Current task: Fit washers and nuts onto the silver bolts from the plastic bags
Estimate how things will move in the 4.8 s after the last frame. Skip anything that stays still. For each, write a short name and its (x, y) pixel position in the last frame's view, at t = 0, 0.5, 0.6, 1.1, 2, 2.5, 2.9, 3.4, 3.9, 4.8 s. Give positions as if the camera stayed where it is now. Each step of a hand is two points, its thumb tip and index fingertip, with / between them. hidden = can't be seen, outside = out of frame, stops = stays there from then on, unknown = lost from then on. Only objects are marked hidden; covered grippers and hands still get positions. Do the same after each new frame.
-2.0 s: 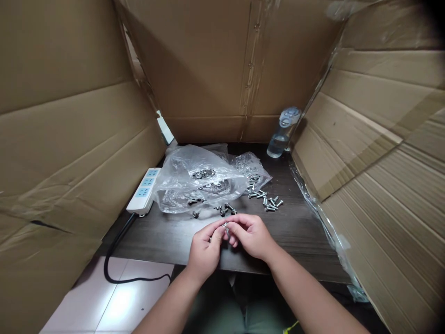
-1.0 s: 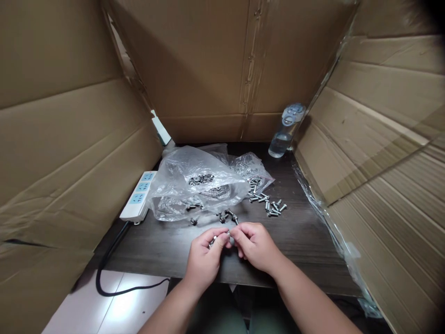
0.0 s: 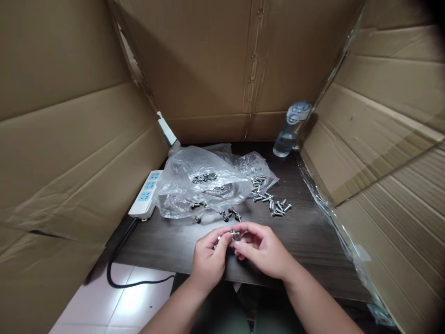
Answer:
silver bolt with washer and nut: (234, 234) (235, 231) (237, 229) (239, 227) (239, 227) (239, 229) (240, 228) (242, 229) (243, 230) (239, 228)
handful of silver bolts: (217, 241) (217, 238) (218, 235) (221, 234) (220, 234) (220, 235) (221, 234) (223, 235) (225, 236) (221, 236)
left hand: (231, 235)/(236, 233) (232, 231)/(234, 229) (234, 228)/(236, 226) (236, 226)/(238, 223) (235, 225)/(236, 223) (236, 226)/(237, 223) (237, 226)/(238, 224) (239, 226)/(239, 224) (243, 230)/(243, 228) (238, 229)/(238, 228)
right hand: (235, 239)/(233, 232) (239, 231)/(237, 231) (239, 234)/(237, 226) (241, 230)/(240, 222) (243, 224)/(241, 228) (244, 223)/(242, 225) (244, 222)/(242, 229) (246, 217)/(241, 234) (243, 220)/(244, 238) (239, 229)/(238, 232)

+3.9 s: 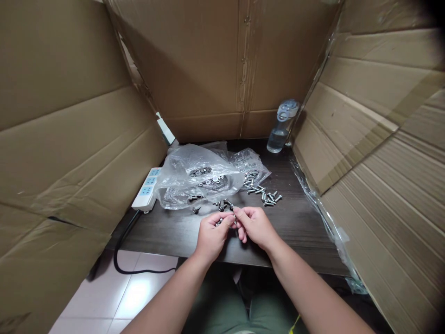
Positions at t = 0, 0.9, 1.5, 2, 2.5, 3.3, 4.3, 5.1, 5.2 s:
right hand: (234, 208)/(235, 224) (230, 216)/(230, 219) (233, 209)/(232, 222) (232, 214)/(230, 215) (232, 216)/(230, 215) (232, 210)/(231, 224) (231, 211)/(232, 226) (228, 220)/(229, 217) (228, 219)/(229, 219)

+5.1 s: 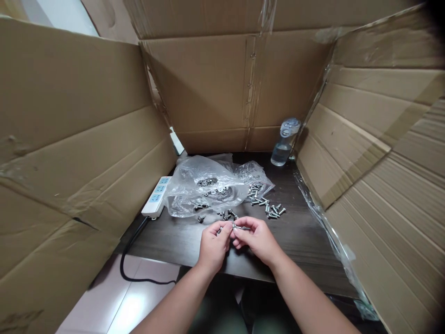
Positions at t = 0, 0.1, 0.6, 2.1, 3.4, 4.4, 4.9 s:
handful of silver bolts: (218, 231) (219, 232) (220, 232) (222, 233) (223, 236) (222, 237) (227, 242)
left hand: (232, 224)/(233, 227) (233, 225)/(234, 229) (233, 225)/(234, 230) (235, 227)/(236, 237) (236, 228)/(239, 232) (236, 230)/(238, 226) (237, 233)/(241, 227)
right hand: (233, 229)/(234, 227) (233, 228)/(234, 229) (234, 228)/(235, 227) (236, 223)/(238, 239) (236, 223)/(237, 232) (236, 227)/(236, 229) (237, 223)/(239, 233)

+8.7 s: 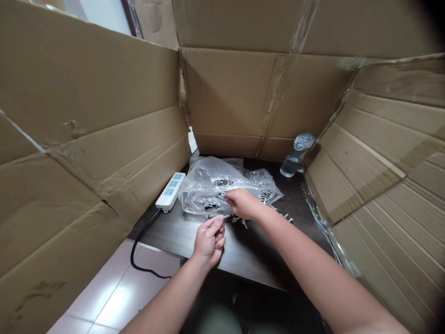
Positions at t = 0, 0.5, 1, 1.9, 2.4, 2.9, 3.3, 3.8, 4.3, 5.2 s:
silver bolt: hidden (214, 218) (216, 214) (220, 218) (220, 217) (220, 216) (237, 225) (241, 229) stops
small silver washer: hidden hidden (228, 193) (221, 217) (226, 220) (231, 224) (234, 226) (238, 229) stops
left hand: (222, 218)/(221, 222) (215, 219)/(215, 224) (218, 219)/(215, 214) (221, 219)/(222, 218) (221, 220)/(220, 217) (220, 219)/(219, 216) (234, 227)/(235, 228) (238, 229)/(240, 232) stops

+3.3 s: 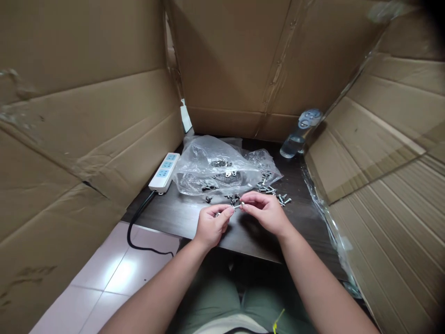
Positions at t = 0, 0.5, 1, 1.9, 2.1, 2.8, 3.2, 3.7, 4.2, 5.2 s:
right hand: (244, 209)/(242, 204) (246, 212)/(243, 208) (246, 210)/(241, 209) (247, 211)/(240, 209) (245, 209)/(239, 209) (245, 208)/(243, 219) stops

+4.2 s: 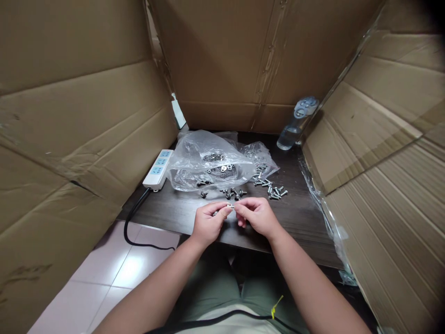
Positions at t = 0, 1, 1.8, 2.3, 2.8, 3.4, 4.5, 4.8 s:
right hand: (235, 207)/(234, 212) (235, 207)/(236, 215) (236, 212)/(235, 203) (236, 213)/(235, 204) (236, 213)/(236, 203) (236, 211)/(235, 205) (236, 209)/(235, 203) (234, 197)/(235, 214)

